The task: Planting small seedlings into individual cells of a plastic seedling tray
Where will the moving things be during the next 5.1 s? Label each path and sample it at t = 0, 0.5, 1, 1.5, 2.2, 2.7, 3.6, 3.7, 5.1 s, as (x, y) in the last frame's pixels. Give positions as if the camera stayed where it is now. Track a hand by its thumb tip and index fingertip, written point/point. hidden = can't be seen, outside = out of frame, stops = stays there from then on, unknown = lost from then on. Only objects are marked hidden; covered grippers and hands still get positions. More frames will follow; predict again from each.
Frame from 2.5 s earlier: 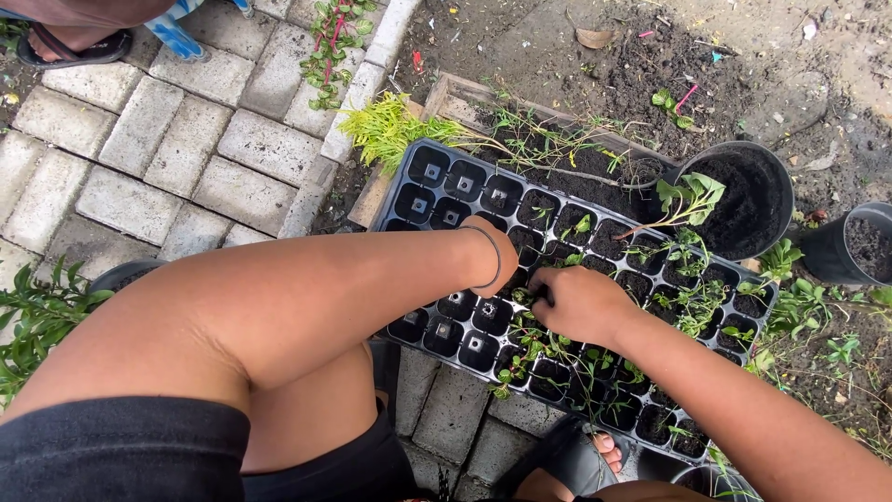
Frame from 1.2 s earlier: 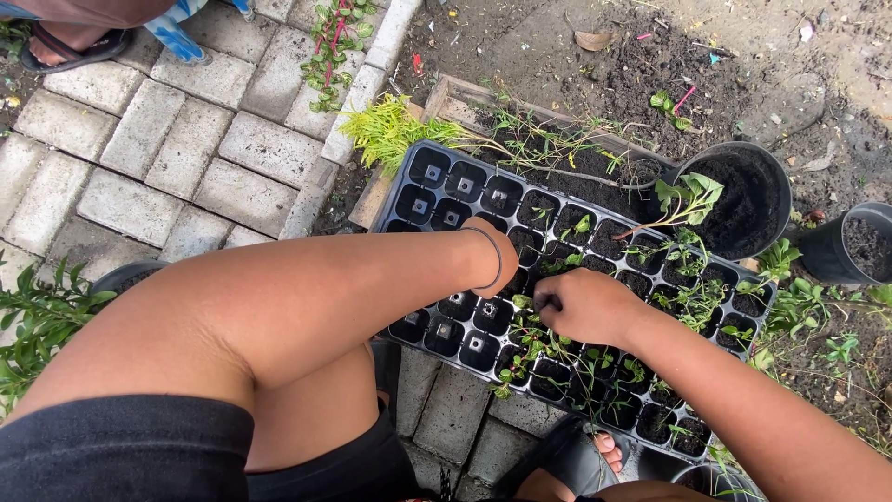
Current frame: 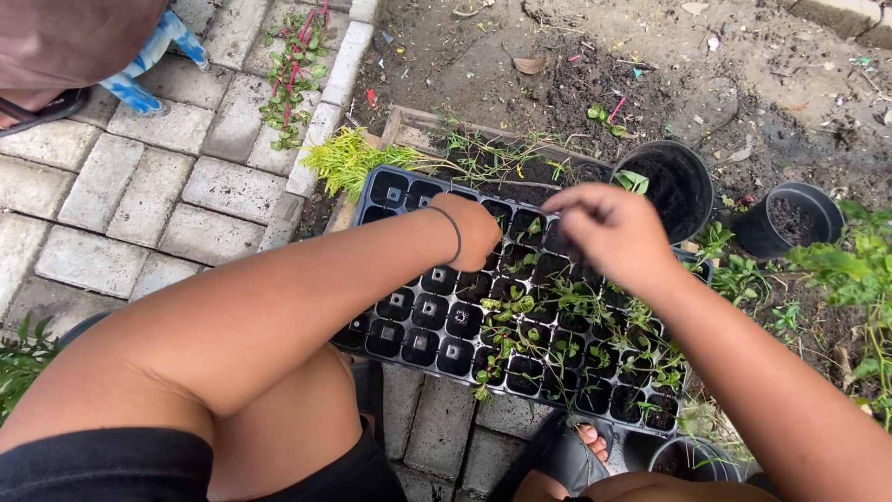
bunch of thin tangled green stems: (495, 153) (495, 153) (502, 163) (505, 153) (597, 179) (611, 171) (584, 187) (585, 182) (608, 184)
left hand: (474, 254)/(470, 259) (441, 215)/(445, 204) (462, 183)/(457, 189) (495, 182)/(478, 197) (570, 173)/(588, 175) (648, 111)/(613, 23) (583, 188)/(588, 182) (589, 185)/(581, 182) (609, 200)/(614, 165)
right hand: (574, 219)/(545, 205) (671, 246)/(660, 205) (712, 255)/(705, 226) (630, 231)/(619, 210) (631, 220)/(626, 154) (650, 190)/(630, 169) (628, 189)/(622, 179) (626, 186)/(624, 172) (636, 199)/(630, 180)

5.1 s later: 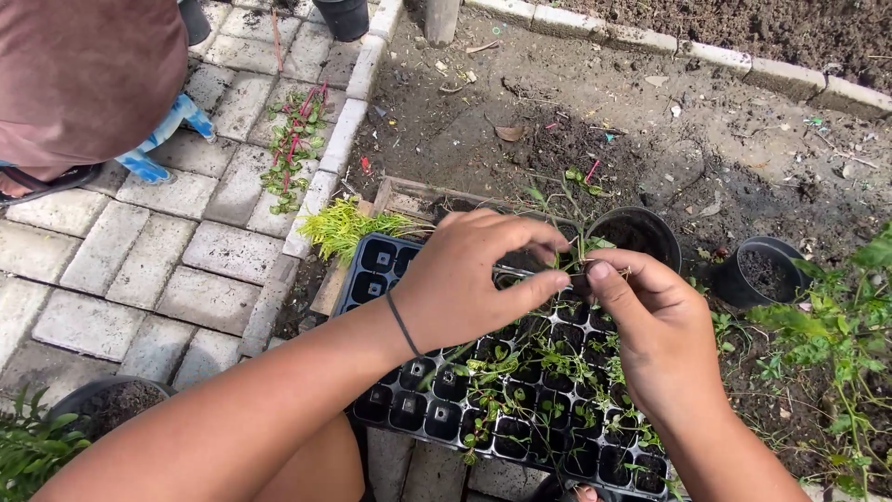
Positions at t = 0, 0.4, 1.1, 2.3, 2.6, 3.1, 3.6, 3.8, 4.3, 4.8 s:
bunch of thin tangled green stems: (569, 262) (548, 245) (459, 177) (479, 235) (435, 241) stops
single slender green cutting: hidden hidden hidden (654, 225) (622, 212) (587, 210) (648, 216) (654, 224) (636, 270) (628, 269)
left hand: (565, 282)/(570, 249) (535, 236)/(538, 244) (437, 134)/(437, 134) (451, 229)/(425, 195) (569, 267)/(574, 246) (575, 251)/(580, 236) (583, 296)/(587, 292) (575, 301)/(575, 303) (592, 299)/(592, 278) (586, 286)/(587, 279)
right hand: (595, 274)/(589, 257) (589, 281)/(598, 240) (627, 257)/(628, 233) (629, 279)/(626, 261) (598, 292)/(596, 273) (578, 298)/(576, 281) (638, 278)/(639, 246) (634, 278)/(642, 250) (605, 289)/(609, 267) (613, 290)/(613, 263)

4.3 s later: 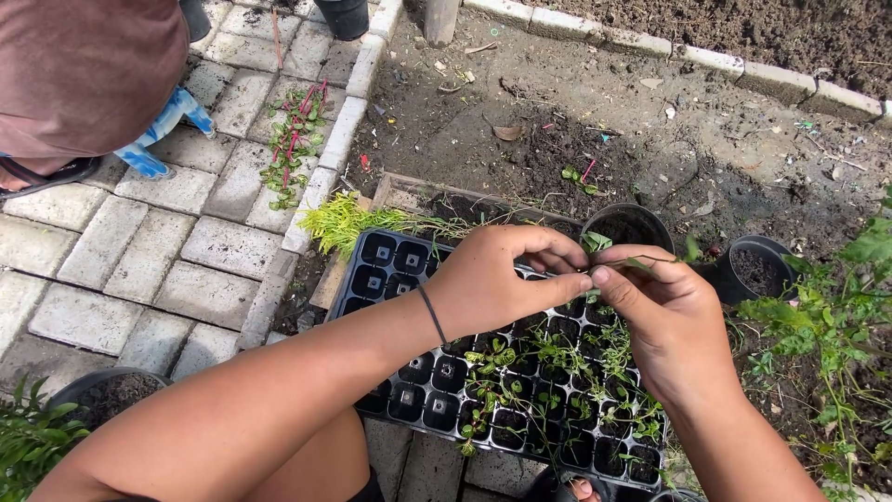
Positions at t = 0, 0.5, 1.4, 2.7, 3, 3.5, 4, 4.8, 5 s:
single slender green cutting: (630, 259) (622, 258) (584, 278) (632, 256) (670, 244) (624, 269) (602, 274) (578, 270) (581, 266)
left hand: (588, 286)/(588, 267) (582, 274)/(583, 267) (573, 286)/(576, 284) (582, 284)/(590, 293) (525, 247)/(526, 247) (479, 221)/(493, 208) (587, 296)/(599, 256) (570, 267)/(571, 259) (564, 270)/(564, 264)
right hand: (600, 279)/(604, 258) (608, 279)/(608, 253) (595, 270)/(596, 275) (637, 254)/(634, 242) (670, 250)/(676, 234) (632, 265)/(638, 243) (590, 271)/(587, 256) (582, 291)/(574, 268) (658, 237)/(650, 224)

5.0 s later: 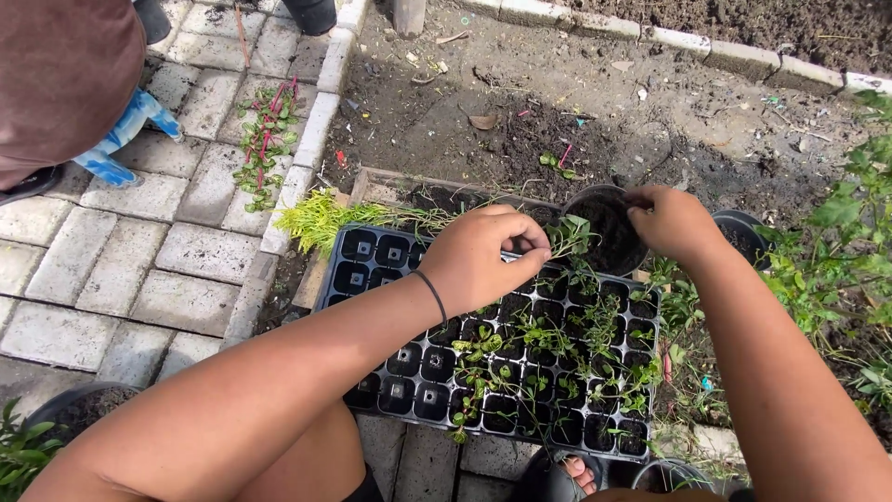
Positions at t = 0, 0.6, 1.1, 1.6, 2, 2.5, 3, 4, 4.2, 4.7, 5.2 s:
single slender green cutting: (557, 248) (538, 247) (528, 242) (528, 246) (524, 242) (519, 239) (515, 230) (513, 217) stops
left hand: (541, 253)/(541, 247) (517, 243)/(521, 242) (505, 243)/(509, 242) (507, 250)/(510, 249) (504, 247)/(507, 248) (499, 245)/(502, 245) (494, 237)/(498, 236) (492, 234)/(495, 230) (490, 235)/(493, 231) (493, 234)/(495, 238) (494, 236)/(497, 239)
right hand: (633, 217)/(626, 204) (578, 236)/(605, 226) (576, 240)/(579, 224) (584, 243)/(586, 213) (583, 236)/(594, 216) (569, 244)/(576, 228) (572, 242)/(578, 242) (569, 247)/(573, 245) (582, 258)/(579, 258) (595, 250)/(589, 256) (595, 251)/(595, 254)

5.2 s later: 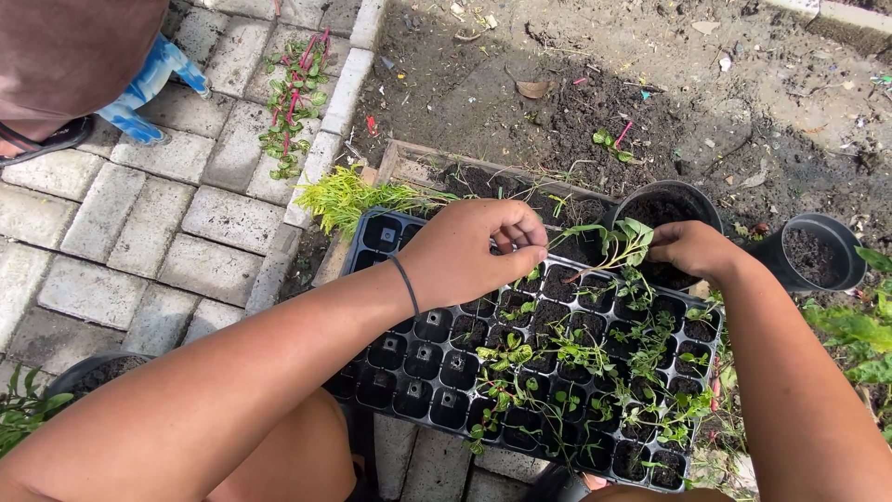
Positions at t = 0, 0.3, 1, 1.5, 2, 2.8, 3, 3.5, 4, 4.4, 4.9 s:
single slender green cutting: (567, 233) (573, 238) (568, 240) (571, 278) (575, 278) (555, 272) (552, 274) (546, 277) (500, 295) (476, 293) (476, 253)
handful of dark potting soil: hidden hidden hidden hidden hidden hidden hidden (657, 248) (645, 238) (526, 312) (524, 273)
left hand: (540, 252)/(543, 254) (543, 255)/(547, 258) (536, 257)/(540, 251) (543, 284)/(544, 282) (548, 286)/(549, 282) (538, 282)/(541, 280) (538, 281)/(541, 279) (529, 283)/(528, 279) (485, 305)/(489, 296) (454, 298)/(456, 295) (460, 272)/(461, 268)
right hand: (649, 255)/(648, 258) (656, 262)/(645, 256) (636, 248)/(631, 237) (610, 249)/(606, 248) (618, 257)/(628, 275) (624, 263)/(616, 267) (627, 272)/(614, 259) (649, 220)/(644, 225) (646, 210)/(628, 210) (517, 293)/(502, 291) (522, 251)/(506, 251)

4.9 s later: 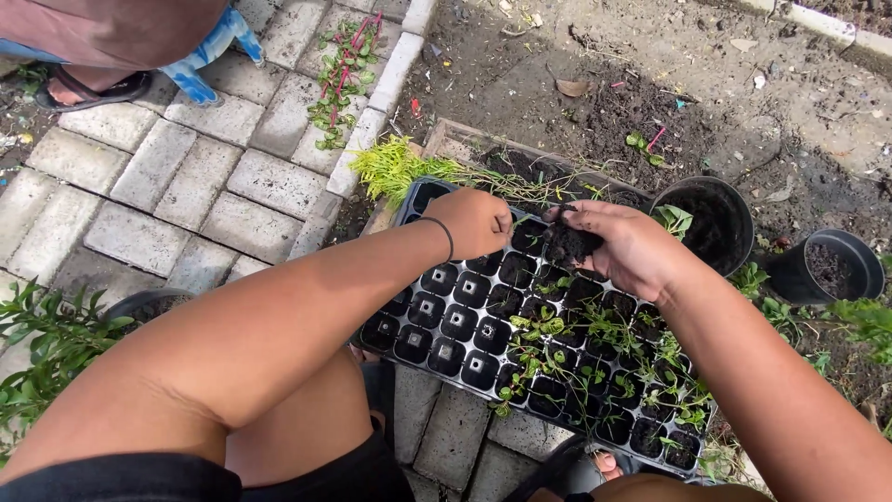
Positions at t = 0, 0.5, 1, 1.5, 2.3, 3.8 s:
single slender green cutting: (520, 223) (509, 306) (500, 323) (503, 319) (508, 318) (513, 321)
handful of dark potting soil: (570, 240) (543, 302) (516, 335) (503, 336) (496, 339) (496, 339)
left hand: (503, 239)/(503, 236) (495, 319)/(495, 314) (492, 331)/(488, 328) (491, 327)/(483, 328) (499, 317)/(484, 322) (495, 321)/(481, 330)
right hand: (572, 217)/(554, 219) (533, 296)/(520, 288) (510, 336)/(505, 322) (509, 336)/(514, 315) (527, 336)/(512, 325) (537, 370)/(501, 344)

